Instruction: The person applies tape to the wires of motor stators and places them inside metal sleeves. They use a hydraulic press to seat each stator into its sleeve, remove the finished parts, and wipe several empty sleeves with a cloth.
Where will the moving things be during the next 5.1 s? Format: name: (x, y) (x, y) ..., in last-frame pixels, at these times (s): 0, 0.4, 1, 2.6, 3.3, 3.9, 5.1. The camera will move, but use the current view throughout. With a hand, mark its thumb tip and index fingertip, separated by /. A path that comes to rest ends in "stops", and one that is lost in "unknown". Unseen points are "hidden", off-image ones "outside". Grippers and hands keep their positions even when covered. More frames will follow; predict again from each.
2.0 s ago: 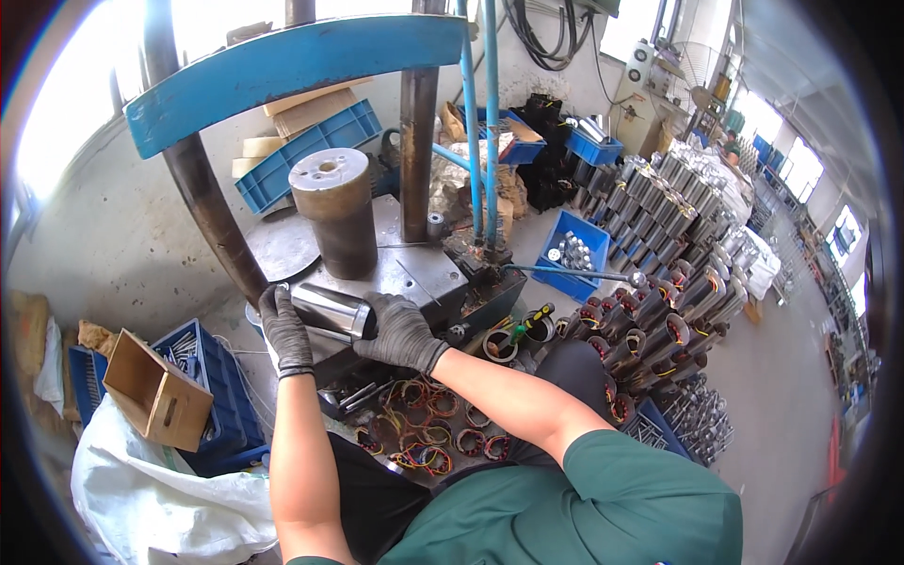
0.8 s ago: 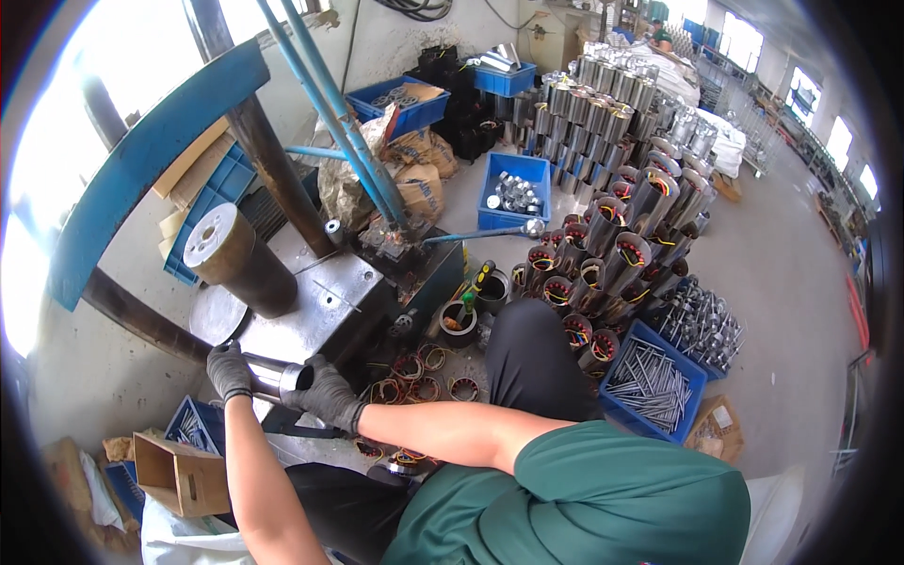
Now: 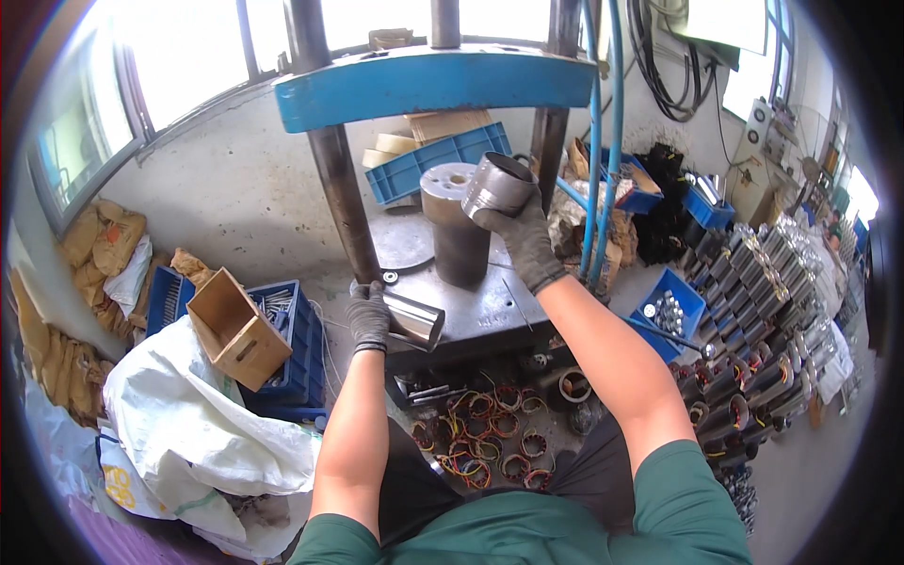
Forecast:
long shiny steel motor housing: (407, 319) (418, 315) (508, 377) (600, 486) hidden hidden hidden
short machined metal sleeve: (499, 188) (466, 155) (461, 168) stops
motor stator with red windings and coloured wires: hidden hidden hidden hidden (520, 455) (516, 473) hidden
left hand: (377, 282)/(376, 291) (390, 282)/(387, 282) (523, 397)/(528, 387) (475, 419)/(488, 410) (485, 356)/(490, 342) (500, 370)/(504, 355) (506, 362)/(500, 356)
right hand: (478, 216)/(504, 173) (450, 181)/(486, 152) (513, 380)/(505, 388) (592, 486)/(586, 484) (565, 406)/(563, 397) (534, 481)/(518, 482) (478, 452)/(475, 431)

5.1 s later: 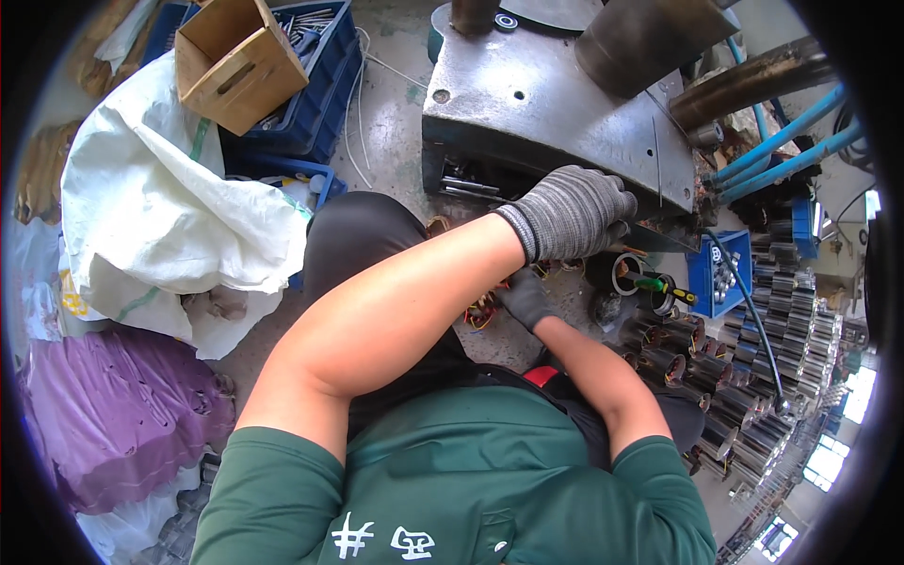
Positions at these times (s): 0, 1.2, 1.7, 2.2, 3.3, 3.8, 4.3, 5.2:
motor stator with red windings and coloured wires: hidden (703, 226) (677, 213) (659, 210) (693, 213) (652, 222) (651, 223) (643, 229)
left hand: (620, 230)/(614, 213) (658, 276)/(678, 163) unknown
right hand: (493, 286)/(501, 258) (742, 208)/(733, 186) (718, 212)/(704, 185) (698, 230)/(698, 199) (725, 220)/(682, 185) (688, 209)/(650, 190) (650, 241)/(644, 186) (638, 258)/(645, 190)

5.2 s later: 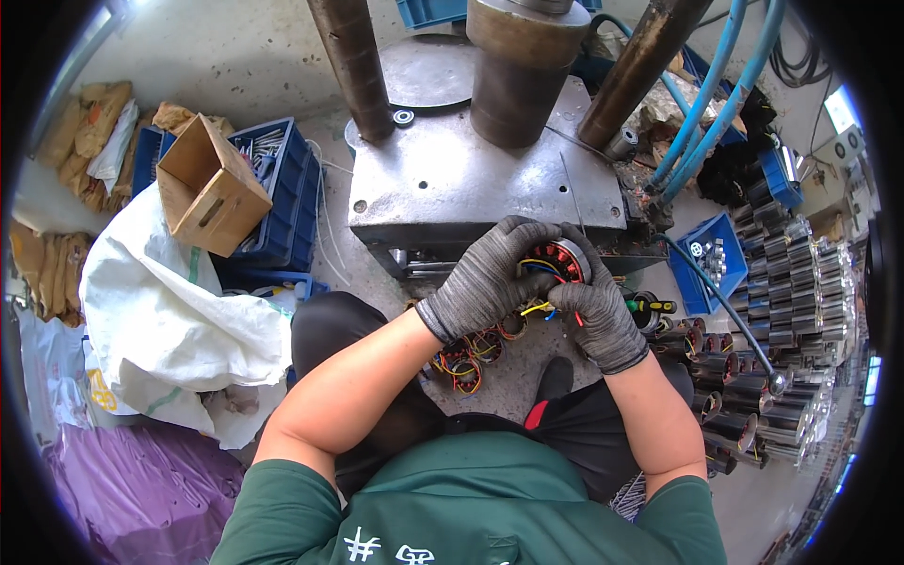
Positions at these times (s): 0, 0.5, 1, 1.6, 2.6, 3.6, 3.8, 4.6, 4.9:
motor stator with red windings and coloured wires: (555, 268) (537, 276) (544, 272) (556, 290) (609, 217) outside outside outside outside
left hand: (549, 282)/(554, 230) (537, 271)/(537, 233) (540, 267)/(534, 224) (541, 335)/(553, 293) (581, 230)/(577, 169) outside outside outside (304, 315)/(294, 291)
right hand: (554, 297)/(558, 228) (556, 287)/(543, 235) (551, 280)/(545, 235) (576, 270)/(573, 235) (555, 276)/(642, 191) (497, 350)/(505, 311) (500, 353)/(497, 313) (518, 348)/(517, 298) (542, 349)/(533, 305)

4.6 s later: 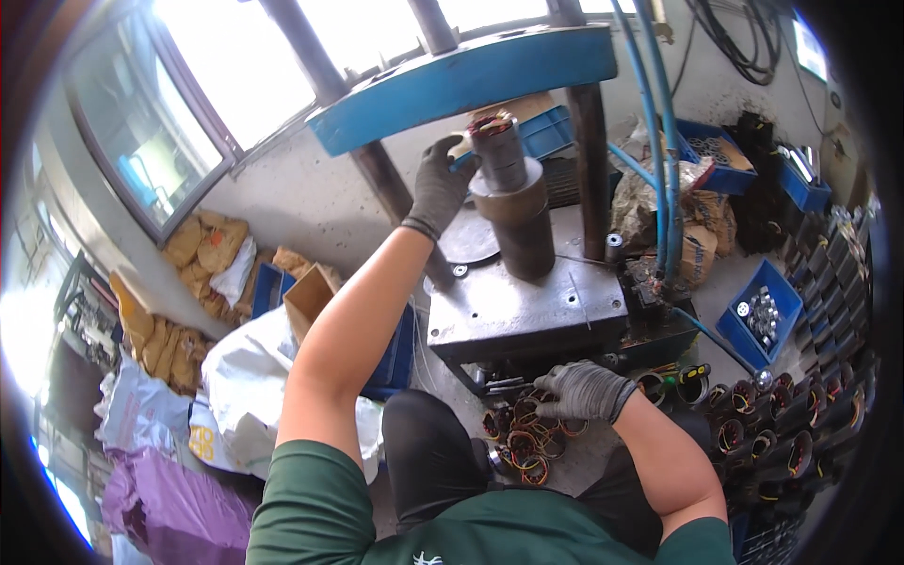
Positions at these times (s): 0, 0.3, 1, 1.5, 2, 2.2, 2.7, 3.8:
short dark metal sleeve: hidden hidden hidden hidden hidden hidden (133, 498) (153, 492)
left hand: (473, 164)/(459, 145) (394, 394)/(388, 379) (213, 538)/(205, 536) (171, 513)/(153, 495) (177, 507)/(170, 499) (170, 504)/(173, 511) (140, 512)/(140, 511) (147, 504)/(141, 494)
right hand: (540, 415)/(543, 383) (552, 410)/(548, 382) (630, 385)/(626, 382) (623, 371)/(613, 367) (621, 376)/(612, 372) (632, 373)/(623, 368) (638, 369)/(625, 369) (631, 361)/(630, 362)

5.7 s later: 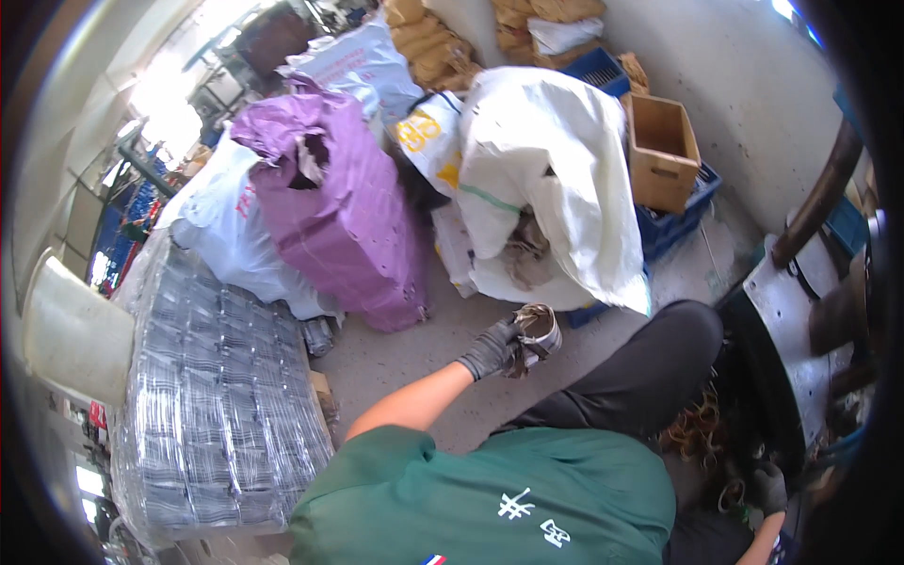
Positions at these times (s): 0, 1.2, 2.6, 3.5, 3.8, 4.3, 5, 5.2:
short dark metal sleeve: (537, 329) (565, 337) stops
short dark metal sleeve: hidden hidden (307, 148) (587, 323) (552, 368) stops
crumpled wrapping paper: (524, 350) (627, 282) (636, 267) (628, 323) (616, 287) (627, 283) (644, 291) (646, 294)
crumpled wrapping paper: (309, 162) (309, 162) (325, 132) (607, 303) (589, 273) (604, 269) (618, 276) (620, 277)
left hand: (517, 335)/(529, 324) (445, 176)/(446, 169) (275, 142)/(286, 130) (588, 330)/(593, 314) (537, 242)/(534, 216) (294, 174)/(277, 162) (287, 190)/(276, 186) (285, 192)/(276, 188)
right hand: (755, 474)/(754, 470) (622, 254)/(620, 244) (640, 249)/(645, 230) (624, 299)/(610, 282) (618, 263)/(611, 245) (631, 259)/(626, 245) (645, 266)/(642, 254) (648, 268)/(645, 257)

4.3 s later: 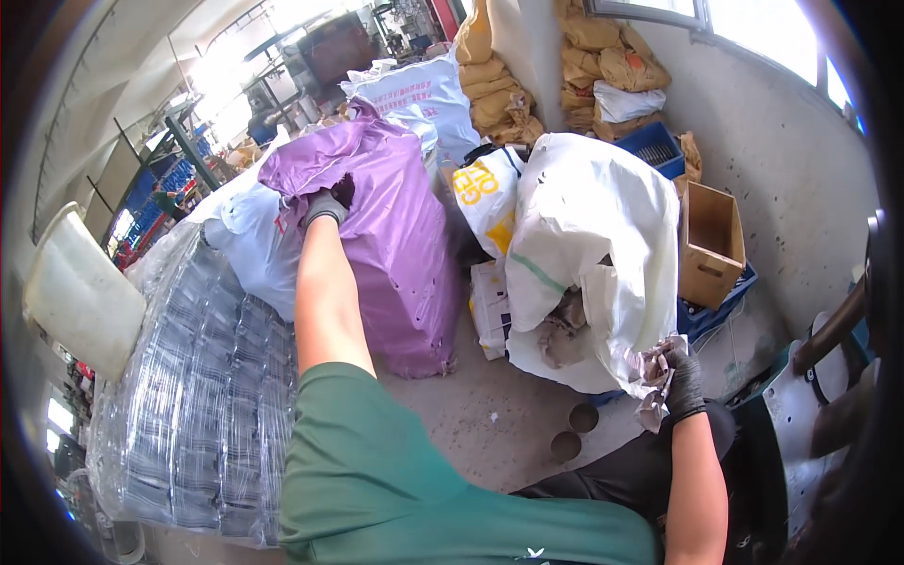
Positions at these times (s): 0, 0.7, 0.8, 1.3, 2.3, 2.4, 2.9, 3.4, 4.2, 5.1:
short dark metal sleeve: hidden hidden hidden (334, 197) (517, 441) (520, 445) (546, 415) stops
crumpled wrapping paper: (657, 380) (670, 388) (672, 391) (666, 386) (672, 395) (672, 396) (664, 395) (655, 418) (615, 295) hidden
crumpled wrapping paper: (640, 366) (650, 372) (652, 374) (646, 372) (657, 377) (657, 378) (647, 378) (654, 405) (623, 295) hidden
crumpled wrapping paper: hidden hidden hidden (348, 179) (521, 449) (520, 451) (543, 402) (643, 388) (614, 292) hidden
left hand: (342, 202)/(327, 185) (332, 216)/(321, 208) (329, 217)/(320, 210) (326, 193)/(324, 186) (527, 435)/(519, 416) (526, 442)/(516, 435) (528, 417)/(532, 398) (652, 422)/(650, 357) (645, 265)/(635, 235) (609, 276)/(607, 254)
right hand: (666, 358)/(664, 342) (677, 365)/(676, 352) (679, 367)/(678, 355) (676, 364)/(674, 350) (682, 371)/(681, 356) (681, 373)/(680, 357) (670, 373)/(667, 356) (646, 374)/(651, 345) (661, 342)/(694, 339) (676, 349)/(680, 345)

